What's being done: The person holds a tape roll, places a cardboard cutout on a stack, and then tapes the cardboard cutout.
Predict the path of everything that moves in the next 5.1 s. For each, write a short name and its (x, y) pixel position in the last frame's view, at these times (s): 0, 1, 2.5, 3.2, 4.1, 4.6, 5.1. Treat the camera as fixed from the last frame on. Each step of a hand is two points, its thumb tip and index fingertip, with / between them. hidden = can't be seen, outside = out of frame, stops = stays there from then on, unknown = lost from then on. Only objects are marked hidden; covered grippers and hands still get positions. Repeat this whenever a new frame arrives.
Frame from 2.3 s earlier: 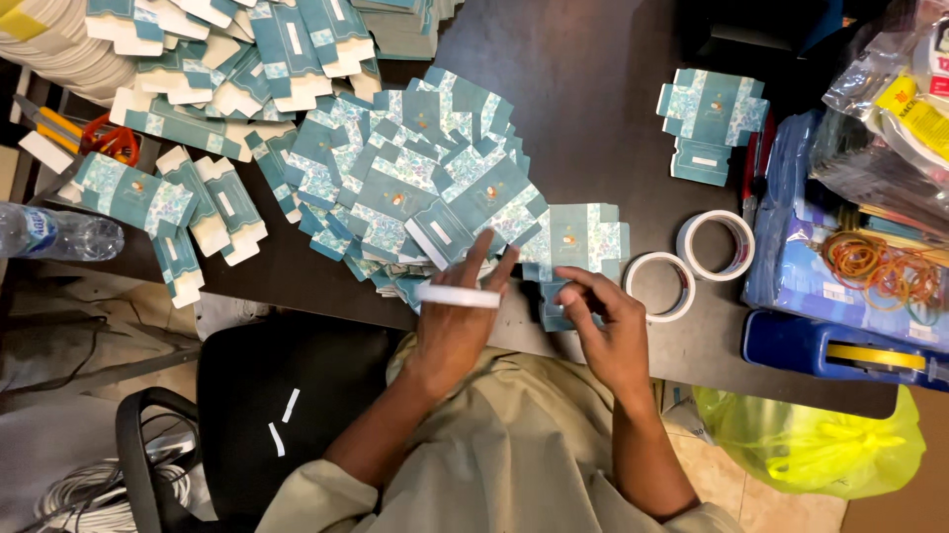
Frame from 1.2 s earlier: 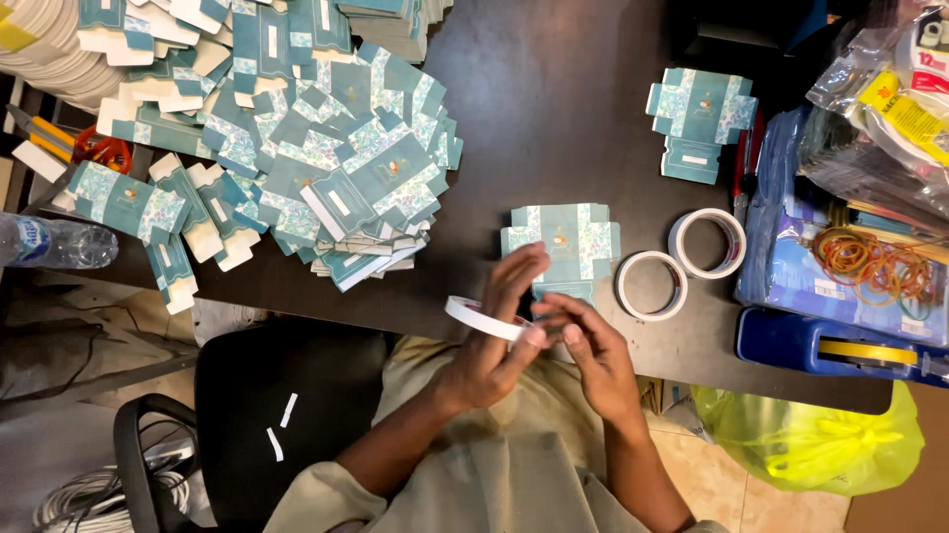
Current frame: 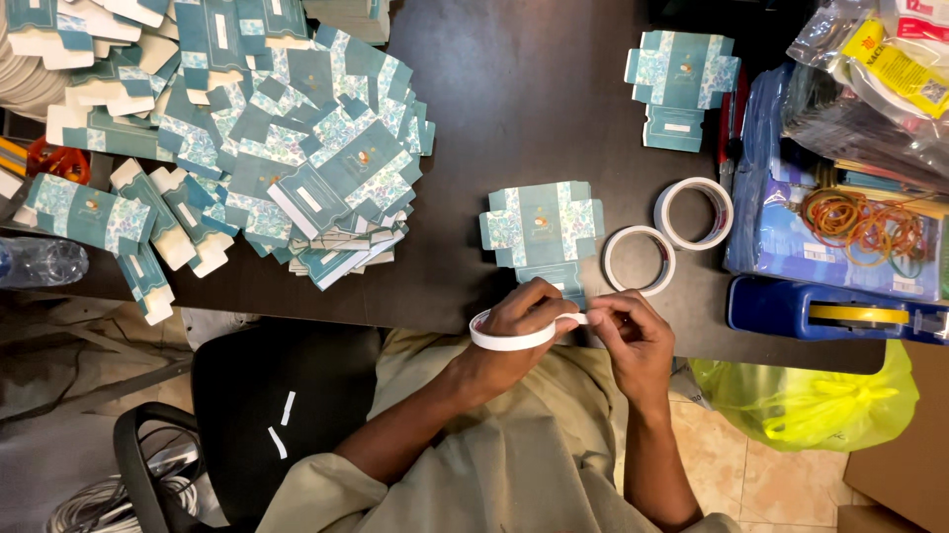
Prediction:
white tape roll: (513, 330) (517, 323) (521, 323) (466, 317) (471, 320) stops
left hand: (577, 318)/(573, 313) (570, 308)/(559, 305) (570, 309)/(558, 308) (518, 298)/(536, 279) (518, 300)/(538, 277) (507, 312)/(506, 309) (519, 317)/(514, 321)
right hand: (590, 313)/(594, 301) (599, 291)/(576, 283) (584, 295)/(577, 281) (579, 298)/(576, 284) (542, 297)/(554, 267) (524, 304)/(538, 269) (521, 306)/(537, 271)

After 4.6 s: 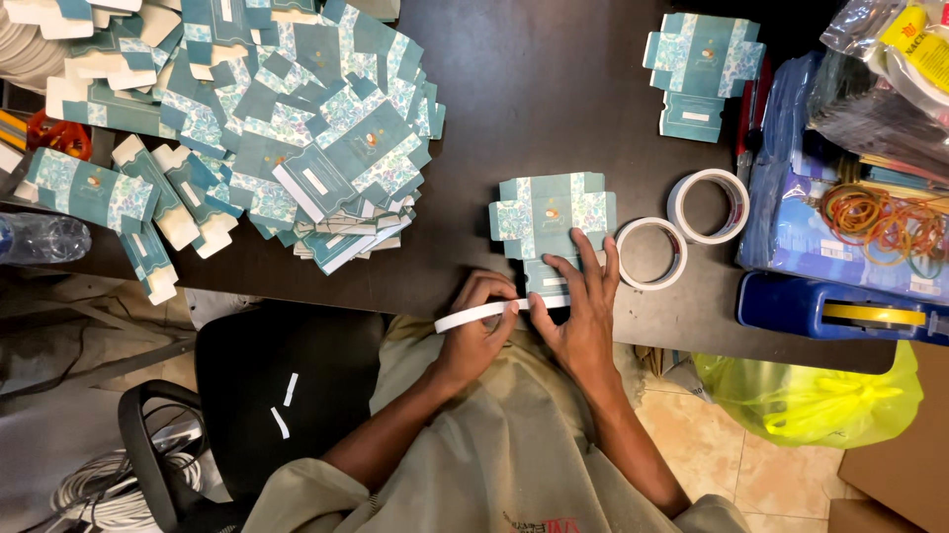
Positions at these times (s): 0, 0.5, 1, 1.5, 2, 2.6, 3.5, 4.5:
white tape roll: (472, 315) (472, 312) (471, 318) (454, 327) (424, 267) (446, 249) (416, 268) (483, 322)
teal floral cardboard cutout: (553, 225) (553, 225) (553, 225) (553, 225) (553, 225) (553, 225) (554, 246) (319, 124)
left hand: (513, 301)/(512, 297) (525, 306)/(520, 309) (524, 313)/(515, 314) (500, 309)/(505, 318) (460, 274)/(437, 198) (497, 234)/(489, 200) (490, 259)/(475, 261) (548, 308)/(549, 277)
right hand: (531, 293)/(546, 257) (528, 295)/(545, 259) (526, 293)/(544, 258) (557, 290)/(551, 265) (539, 309)/(541, 276) (542, 309)/(542, 276) (606, 290)/(603, 288) (567, 309)/(564, 285)

